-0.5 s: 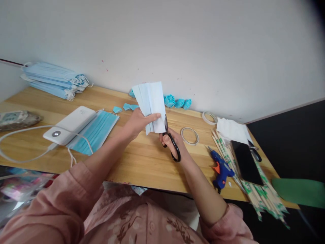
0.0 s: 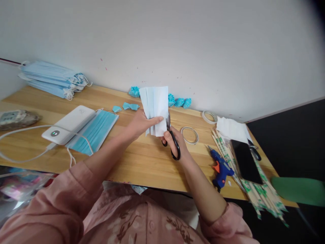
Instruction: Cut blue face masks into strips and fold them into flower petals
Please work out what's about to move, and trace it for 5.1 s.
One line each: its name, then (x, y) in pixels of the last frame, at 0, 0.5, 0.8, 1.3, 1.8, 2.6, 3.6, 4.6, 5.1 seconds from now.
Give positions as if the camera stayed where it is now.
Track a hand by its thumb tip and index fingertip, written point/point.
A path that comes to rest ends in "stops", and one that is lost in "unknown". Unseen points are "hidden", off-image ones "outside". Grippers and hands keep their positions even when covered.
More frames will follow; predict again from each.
blue and white face mask sheet: (155, 110) (157, 113) (156, 114) (156, 113) (155, 113) (155, 113) (156, 117) stops

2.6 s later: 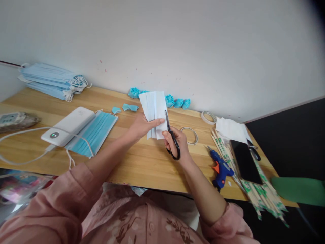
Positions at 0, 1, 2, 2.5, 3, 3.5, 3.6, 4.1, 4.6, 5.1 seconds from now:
blue and white face mask sheet: (154, 114) (155, 118) (156, 120) (156, 121) (156, 121) (153, 123) (153, 124) (155, 127) (157, 129) (157, 129)
left hand: (166, 120)/(161, 117) (163, 120)/(160, 118) (164, 118)/(160, 117) (164, 119)/(160, 117) (164, 118)/(160, 117) (161, 114)/(156, 114) (160, 115)/(155, 115) (163, 119)/(159, 118) (164, 121)/(161, 121) (164, 121)/(160, 121)
right hand: (162, 131)/(166, 139) (164, 132)/(163, 137) (163, 130)/(167, 139) (163, 130)/(167, 140) (163, 130)/(166, 139) (160, 132)/(164, 140) (160, 133)/(163, 139) (162, 132)/(163, 137) (162, 131)/(162, 127) (162, 130)/(161, 128)

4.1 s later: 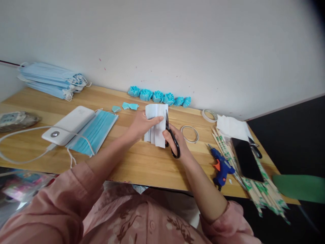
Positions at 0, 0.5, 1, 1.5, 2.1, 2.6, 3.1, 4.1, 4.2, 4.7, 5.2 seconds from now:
blue and white face mask sheet: (156, 125) (157, 127) (158, 128) (158, 128) (158, 128) (157, 128) (155, 130) (157, 133) (157, 133) (157, 133) (146, 119)
left hand: (164, 117)/(159, 116) (165, 119)/(161, 119) (165, 119)/(160, 120) (164, 119)/(161, 121) (165, 119)/(160, 121) (164, 116)/(159, 118) (165, 119)/(158, 122) (166, 121)/(159, 124) (166, 120)/(159, 123) (166, 121)/(159, 123) (149, 102)/(143, 104)
right hand: (163, 130)/(164, 135) (163, 129)/(163, 126) (163, 128)/(162, 126) (162, 128)/(162, 127) (162, 127)/(162, 126) (159, 131)/(162, 126) (163, 130)/(161, 125) (163, 128)/(162, 124) (163, 128)/(162, 124) (164, 128)/(162, 123) (172, 125)/(164, 125)

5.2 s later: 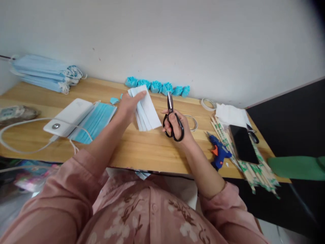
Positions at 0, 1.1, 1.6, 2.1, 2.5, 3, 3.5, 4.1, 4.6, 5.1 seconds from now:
blue and white face mask sheet: (145, 108) (145, 109) (147, 112) (153, 104) (158, 101) (158, 104) (158, 103) (157, 109) (146, 110) (153, 112)
black-handled scissors: (172, 118) (153, 189) (177, 136) (181, 133) stops
left hand: (147, 91)/(141, 94) (145, 92)/(142, 93) (150, 95)/(146, 96) (155, 95)/(153, 99) (148, 94)/(145, 104) (144, 89)/(138, 103) (141, 91)/(139, 102) (150, 95)/(147, 103) (145, 89)/(141, 103) (149, 91)/(147, 104)
right hand: (170, 112)/(162, 113) (157, 207)/(135, 173) (180, 134)/(177, 121) (159, 98)/(166, 110) (171, 97)/(175, 110) (174, 96)/(174, 109) (174, 96)/(174, 109) (174, 98)/(173, 110) (179, 96)/(169, 101) (176, 94)/(156, 105)

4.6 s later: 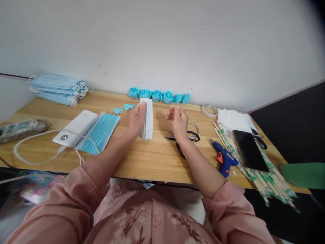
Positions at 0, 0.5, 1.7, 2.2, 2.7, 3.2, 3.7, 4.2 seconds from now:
blue and white face mask sheet: (147, 119) (154, 121) (158, 117) (152, 114) (161, 106) (167, 111) (164, 113) (162, 114)
right hand: (178, 104)/(170, 109) (175, 103)/(157, 113) (176, 104)/(176, 117) (167, 108)/(164, 117) (176, 101)/(176, 112) (180, 106)/(179, 115) (176, 108)/(174, 115) (175, 110)/(174, 110)

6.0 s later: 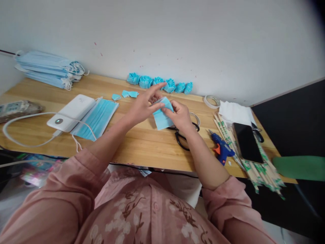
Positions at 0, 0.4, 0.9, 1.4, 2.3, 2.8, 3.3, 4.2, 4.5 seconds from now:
blue and white face mask sheet: (163, 114) (164, 105) (162, 118) (171, 111) (172, 112) (170, 113) (162, 119) (165, 107) (163, 102)
left hand: (163, 105)/(165, 89) (165, 103)/(165, 105) (164, 114)/(165, 117) (166, 115)/(165, 116) (166, 116)/(165, 119) (166, 120)/(164, 118) (167, 111)/(161, 115) (163, 100)/(155, 106) (161, 93)/(153, 103)
right hand: (162, 108)/(164, 110) (167, 103)/(168, 100) (166, 106)/(168, 107) (181, 95)/(184, 102) (185, 94)/(191, 83) (180, 97)/(190, 81) (167, 106)/(173, 89) (161, 108)/(161, 102) (157, 113)/(159, 109)

